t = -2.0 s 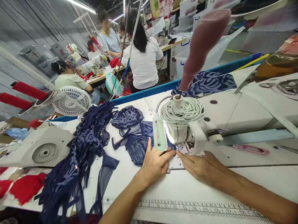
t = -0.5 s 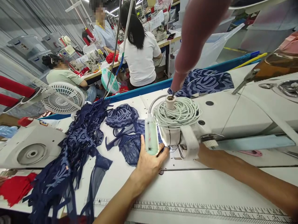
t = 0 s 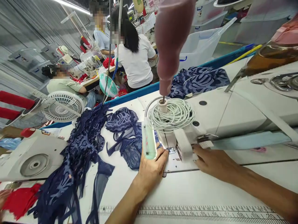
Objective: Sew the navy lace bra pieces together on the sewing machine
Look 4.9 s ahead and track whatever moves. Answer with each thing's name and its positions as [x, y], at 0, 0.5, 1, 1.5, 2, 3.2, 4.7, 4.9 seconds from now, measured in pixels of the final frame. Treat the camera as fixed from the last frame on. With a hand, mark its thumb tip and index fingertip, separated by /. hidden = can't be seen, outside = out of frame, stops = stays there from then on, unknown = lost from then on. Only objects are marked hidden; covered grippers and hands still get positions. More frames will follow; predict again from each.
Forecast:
navy lace bra with mesh wings: [133, 146] [132, 146] [131, 148] [131, 159] [137, 187] [186, 218] outside outside
left hand: [163, 157]/[171, 153] [161, 155]/[167, 151] [162, 156]/[167, 152] [150, 169]/[154, 170] [148, 192]/[155, 197] [184, 203]/[171, 192] [174, 213]/[170, 197] [175, 211]/[169, 197]

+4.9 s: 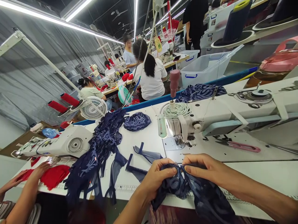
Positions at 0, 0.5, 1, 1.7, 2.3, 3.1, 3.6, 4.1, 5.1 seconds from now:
navy lace bra with mesh wings: [187, 182] [186, 182] [187, 184] [157, 180] [156, 183] [158, 186] [140, 173] [159, 176] [152, 165]
left hand: [180, 169]/[176, 170] [187, 170]/[177, 168] [187, 169]/[179, 169] [150, 160]/[153, 161] [146, 165]/[147, 168] [145, 168]/[147, 170] [132, 173]/[134, 175] [168, 149]/[172, 151] [180, 164]/[179, 154]
right hand: [183, 172]/[187, 175] [182, 165]/[183, 170] [186, 166]/[184, 170] unknown

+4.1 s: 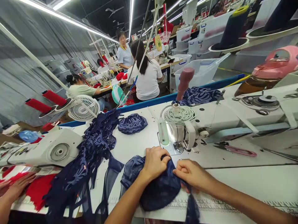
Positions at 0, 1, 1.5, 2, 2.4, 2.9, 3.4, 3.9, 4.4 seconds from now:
navy lace bra with mesh wings: [158, 185] [150, 173] [153, 166] [153, 164] [153, 163] [164, 158] [158, 155] stops
left hand: [166, 154]/[171, 157] [179, 171]/[178, 159] [177, 163]/[179, 156] [176, 161]/[178, 155] [176, 159]/[178, 153] [166, 174]/[174, 169] [168, 160]/[173, 158] [177, 159]/[182, 157] [174, 155]/[179, 153]
right hand: [170, 169]/[179, 174] [191, 155]/[182, 154] [192, 157]/[181, 152] [191, 158]/[184, 157] [191, 155]/[191, 162] [221, 183]/[205, 180] [208, 173]/[190, 171] [206, 167]/[186, 167] [206, 170]/[182, 162]

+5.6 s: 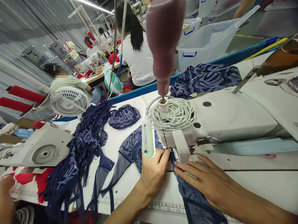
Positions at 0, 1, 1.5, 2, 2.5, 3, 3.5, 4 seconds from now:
navy lace bra with mesh wings: [154, 156] [156, 153] [158, 152] [159, 154] [159, 152] [156, 152] [159, 160] [157, 151]
left hand: [161, 156]/[168, 150] [170, 163]/[176, 158] [164, 159]/[173, 151] unknown
right hand: [197, 178]/[174, 168] [198, 187]/[176, 176] [197, 181]/[174, 171] [197, 175]/[172, 168] [195, 176]/[173, 172] [182, 162]/[183, 168] [200, 167]/[178, 168] [201, 171]/[180, 170]

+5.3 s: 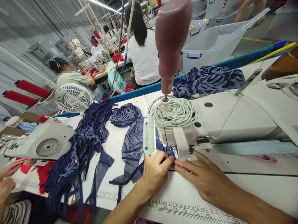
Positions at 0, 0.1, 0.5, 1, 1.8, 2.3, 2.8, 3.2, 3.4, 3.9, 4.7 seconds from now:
navy lace bra with mesh wings: [142, 144] [142, 144] [138, 142] [137, 143] [136, 143] [133, 138] [126, 179] [134, 185] [135, 165] [89, 191] [150, 179]
left hand: [166, 159]/[173, 157] [166, 157]/[173, 155] [162, 153]/[170, 152] [163, 156]/[174, 153] [158, 152]/[168, 149] [150, 147]/[158, 148] [124, 195]/[126, 180] [105, 179]/[113, 172] [100, 183]/[109, 176] [66, 180]/[71, 171] [154, 147]/[157, 135]
right hand: [197, 175]/[174, 169] [196, 173]/[173, 165] [195, 169]/[169, 155] [193, 167]/[174, 164] [198, 159]/[181, 156] [190, 161]/[178, 158] [129, 175]/[125, 178] [144, 180]/[121, 180] [131, 202]/[123, 197] [117, 186]/[113, 180] [179, 174]/[170, 172]

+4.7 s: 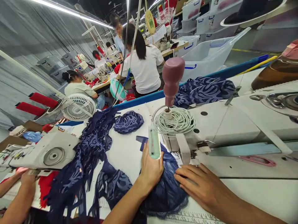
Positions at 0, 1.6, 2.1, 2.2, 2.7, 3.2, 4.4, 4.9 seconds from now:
navy lace bra with mesh wings: [156, 187] [153, 175] [143, 198] [127, 206] [151, 169] [144, 154] [147, 147] [148, 146]
right hand: [185, 180]/[176, 179] [189, 175]/[177, 169] [168, 178]/[160, 180] [158, 178]/[137, 172] [184, 201]/[168, 193] [185, 199]/[173, 194] unknown

